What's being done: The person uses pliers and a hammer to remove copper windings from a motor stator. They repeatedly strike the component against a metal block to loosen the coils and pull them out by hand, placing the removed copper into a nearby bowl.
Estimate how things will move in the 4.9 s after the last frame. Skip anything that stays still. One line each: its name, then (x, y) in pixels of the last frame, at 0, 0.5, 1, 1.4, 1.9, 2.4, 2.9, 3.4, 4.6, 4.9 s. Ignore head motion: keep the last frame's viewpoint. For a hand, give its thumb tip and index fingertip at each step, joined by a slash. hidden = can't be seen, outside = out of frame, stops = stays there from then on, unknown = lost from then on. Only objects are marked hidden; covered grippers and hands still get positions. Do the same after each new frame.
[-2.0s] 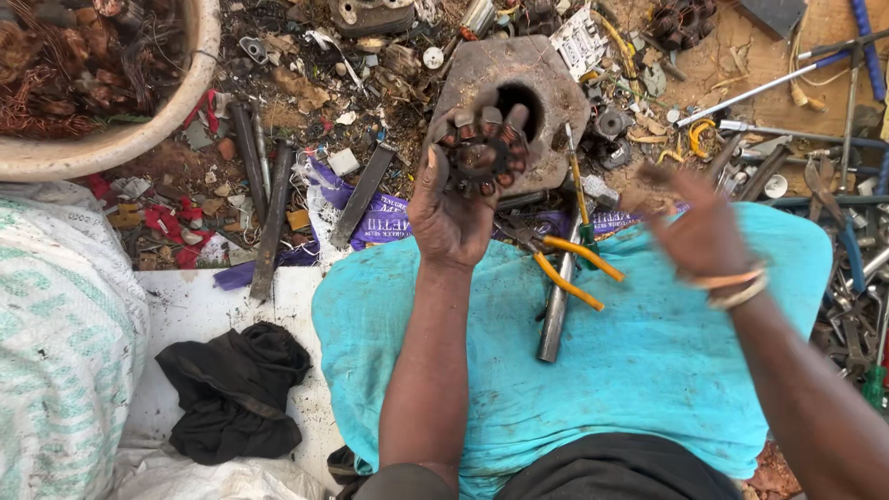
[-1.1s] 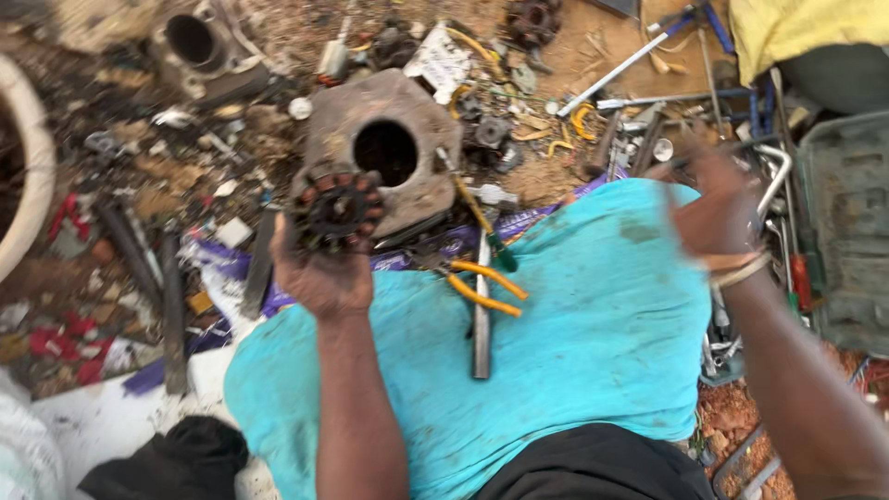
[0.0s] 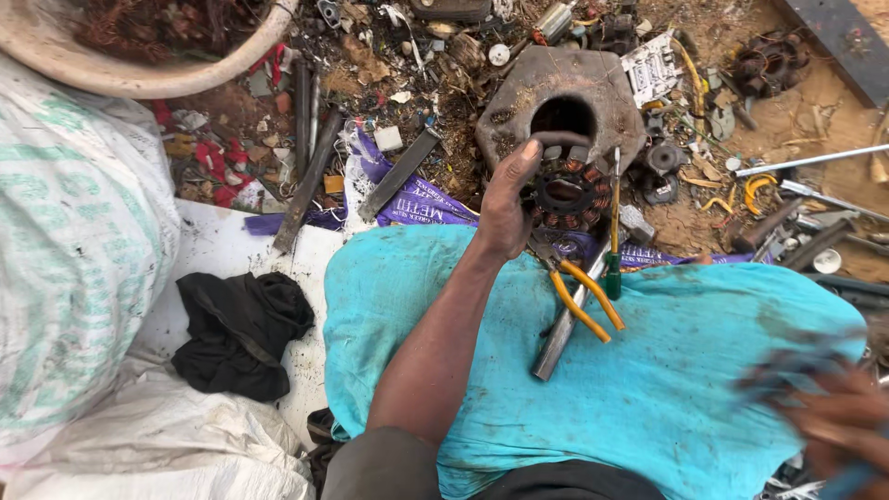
round motor stator with copper windings: (567, 193) (578, 202) (576, 212) (581, 212) (576, 208) (573, 206) (579, 212) (580, 208) (582, 214) (575, 211)
blue-handled metal snips: (813, 396) (654, 334) (669, 331) (676, 335) (678, 324) (684, 312) (689, 300) (683, 321) (683, 293) (691, 306)
left hand: (530, 145)/(575, 142) (563, 176)/(595, 181) (574, 193)/(595, 186) (576, 194)/(593, 190) (566, 177)/(591, 184) (574, 176)/(588, 177) (572, 175)/(589, 178) (565, 171)/(590, 177) (559, 166)/(587, 182) (548, 154)/(581, 172)
right hand: (797, 414)/(772, 337) (669, 416)/(633, 372) (680, 395)/(652, 367) (677, 389)/(663, 376) (684, 377)/(702, 387) (689, 368)/(719, 380) (690, 358)/(722, 301) (688, 377)/(688, 380) (696, 373)/(744, 303) (693, 384)/(745, 315)

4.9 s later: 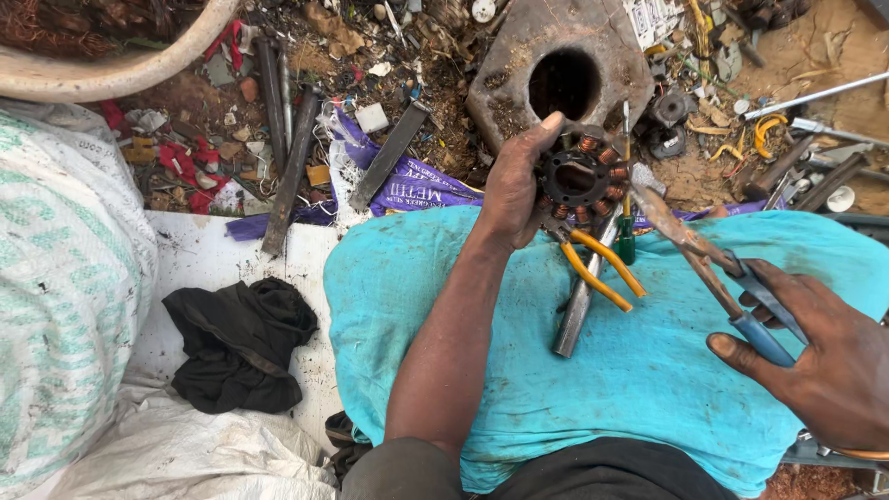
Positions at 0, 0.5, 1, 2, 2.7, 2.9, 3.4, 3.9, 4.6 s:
round motor stator with copper windings: (581, 175) (537, 134) (559, 145) (560, 127) (563, 123) (563, 123) (565, 117) (564, 114) (570, 111)
blue-handled metal snips: (711, 264) (624, 261) (569, 254) stops
screwdriver with yellow shaft and green handle: (626, 192) (626, 192) (630, 177) (653, 166) (663, 176) (638, 194) (633, 179) (604, 174) (608, 191)
left hand: (548, 115)/(584, 132) (491, 99)/(527, 97) (546, 120)/(552, 105) (588, 139)/(565, 103) (583, 141)/(555, 88) (584, 143)/(557, 89) (582, 135)/(557, 87) (575, 118)/(560, 91) (575, 113)/(573, 91)
right hand: (714, 342)/(761, 265) (613, 328)/(666, 261) (611, 211)/(632, 203) (678, 256)/(680, 207) (667, 266)/(678, 217) (670, 271)/(680, 224) (682, 255)/(689, 212) (655, 239)/(652, 206) (654, 229)/(635, 205)

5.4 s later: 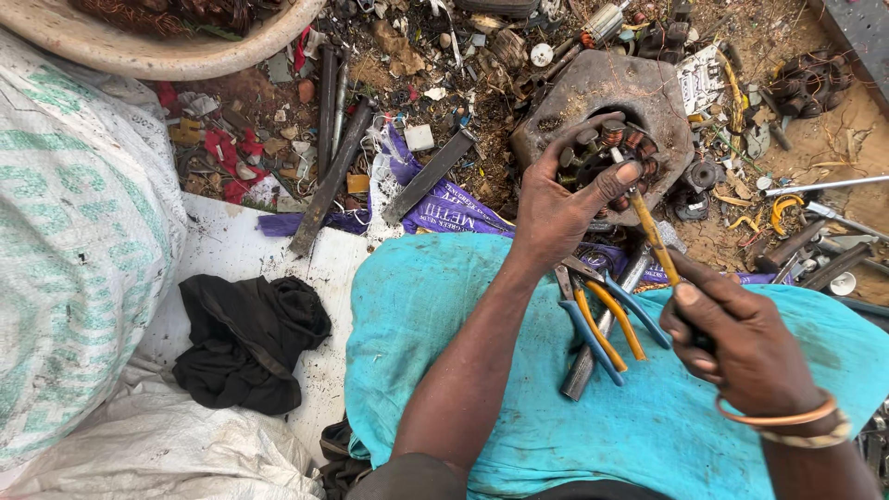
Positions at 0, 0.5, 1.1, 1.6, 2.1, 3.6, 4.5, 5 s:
round motor stator with copper windings: (608, 162) (606, 163) (605, 166) (614, 174) (619, 176) (615, 182) stops
screwdriver with yellow shaft and green handle: (660, 250) (659, 249) (643, 253) (686, 260) (717, 256) (737, 252) (752, 262) (756, 253)
left hand: (630, 174)/(611, 131) (623, 168)/(607, 139) (616, 167)/(611, 146) (640, 192)/(619, 152) (646, 191)/(625, 145) (652, 203)/(636, 152) stops
right hand: (687, 294)/(662, 259) (673, 294)/(665, 256) (651, 288)/(653, 251) (685, 312)/(706, 269) (743, 319)/(746, 269) (782, 324)/(759, 268) (810, 339)/(793, 288) (809, 312)/(804, 293)

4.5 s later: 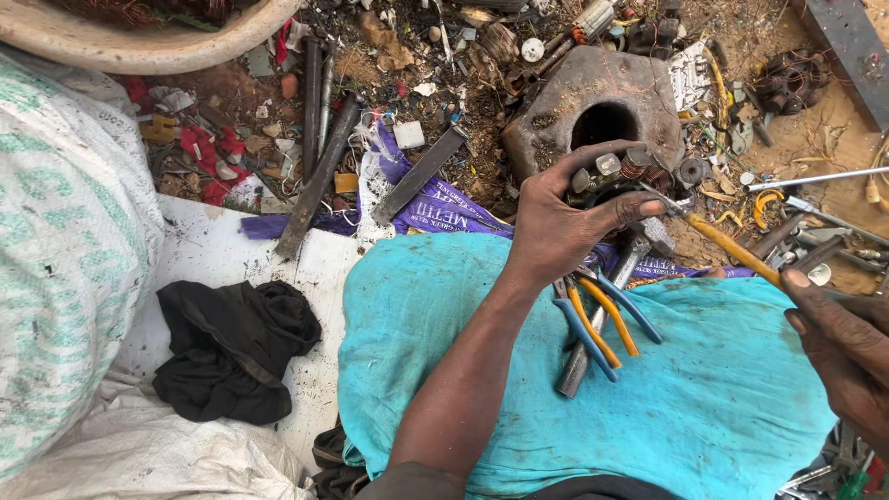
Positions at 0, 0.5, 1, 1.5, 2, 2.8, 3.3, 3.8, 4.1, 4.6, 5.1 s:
round motor stator with copper windings: (614, 183) (611, 183) (610, 183) (607, 177) (607, 177) (600, 188) (603, 195) (609, 213) (594, 187) (616, 175) (613, 176)
screwdriver with yellow shaft and green handle: (743, 257) (746, 248) (739, 247) (738, 237) (725, 244) (738, 233) (751, 222) (691, 263) (709, 258) (654, 272) (656, 273)
left hand: (651, 206)/(639, 148) (647, 204)/(633, 146) (642, 201)/(629, 152) (636, 195)/(623, 145) (633, 192)/(615, 147) (630, 202)/(621, 158) (639, 216)/(622, 165) (648, 216)/(638, 179) (597, 172)/(602, 152) (626, 203)/(600, 123) (622, 195)/(599, 130)
right hand: (799, 331)/(784, 282) (797, 304)/(792, 286) (789, 311)/(767, 272) (776, 303)/(758, 256) (767, 312)/(754, 262) (786, 246)/(769, 292) (768, 254)/(770, 256) (748, 309)/(711, 258) (726, 318)/(730, 267) (677, 329)/(672, 290) (684, 324)/(672, 287)

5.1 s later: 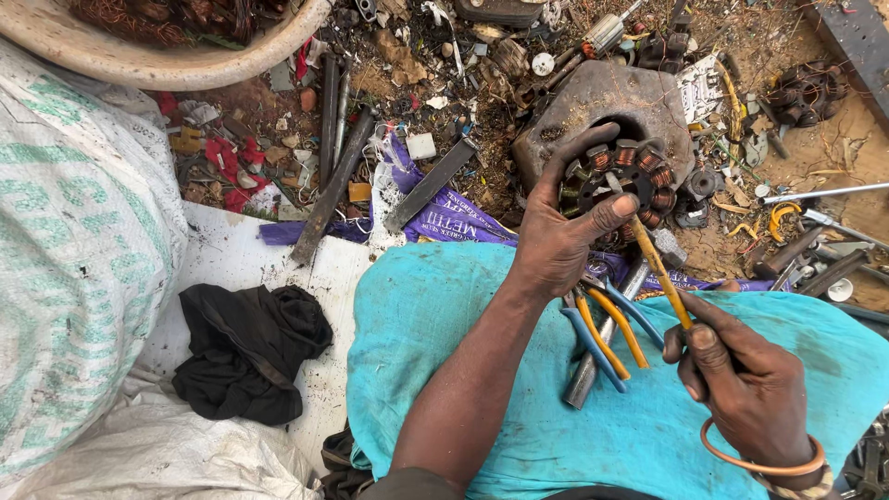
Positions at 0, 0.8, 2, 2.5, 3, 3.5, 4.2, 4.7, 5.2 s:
round motor stator with copper windings: (622, 187) (613, 182) (599, 179) (599, 173) (634, 224) (745, 319) (742, 321) (692, 282) (642, 268)
screwdriver with yellow shaft and green handle: (667, 285) (673, 280) (638, 271) (631, 269) (724, 254) (827, 295) (827, 286) (756, 237) (703, 231)
left hand: (630, 207)/(608, 141) (633, 201)/(606, 138) (595, 177)/(576, 134) (598, 175)/(579, 130) (637, 227)/(629, 187) (742, 339)/(797, 332) (741, 418)/(832, 364) (699, 348)/(737, 280) (631, 300)/(669, 259)
right hand: (695, 336)/(683, 299) (708, 328)/(685, 291) (662, 311)/(646, 276) (658, 313)/(643, 279) (702, 272)/(693, 271) (780, 336)/(775, 291) (780, 388)/(757, 286) (731, 334)/(703, 252) (661, 286)/(666, 253)

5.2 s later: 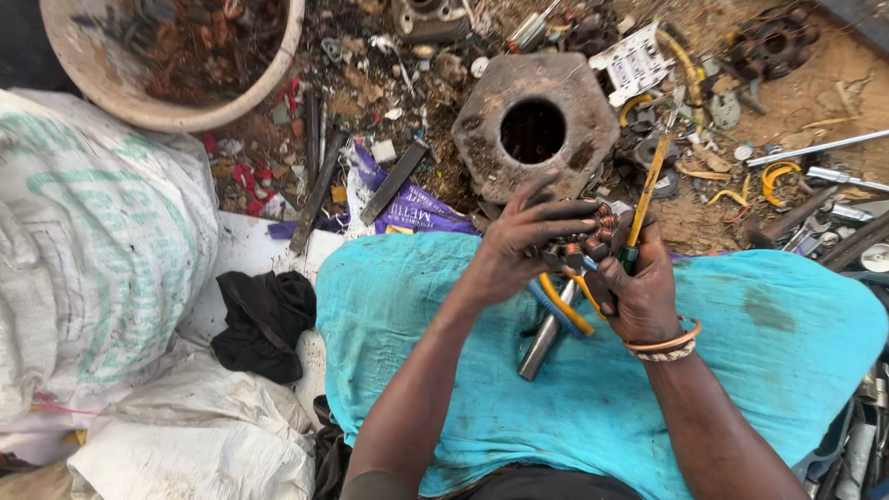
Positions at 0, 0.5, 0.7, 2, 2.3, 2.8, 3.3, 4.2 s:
round motor stator with copper windings: (583, 239) (554, 215) (550, 201) (487, 185) (476, 177) (473, 179) (469, 179) (490, 195)
screwdriver with yellow shaft and green handle: (646, 197) (610, 207) (606, 213) (575, 209) (563, 290) (548, 283) (551, 287) (530, 259)
left hand: (575, 271)/(595, 224) (551, 230)/(552, 202) (547, 211)/(545, 187) (428, 164)/(482, 146) (421, 162)/(460, 123) (418, 163)/(466, 130) (416, 162)/(465, 129) (452, 169)/(483, 155)
right hand: (603, 256)/(619, 225) (584, 250)/(585, 227) (588, 251)/(586, 231) (549, 272)/(560, 228) (573, 343)/(582, 303) (564, 332)/(569, 292) (568, 338)/(572, 298) (557, 313)/(550, 271)

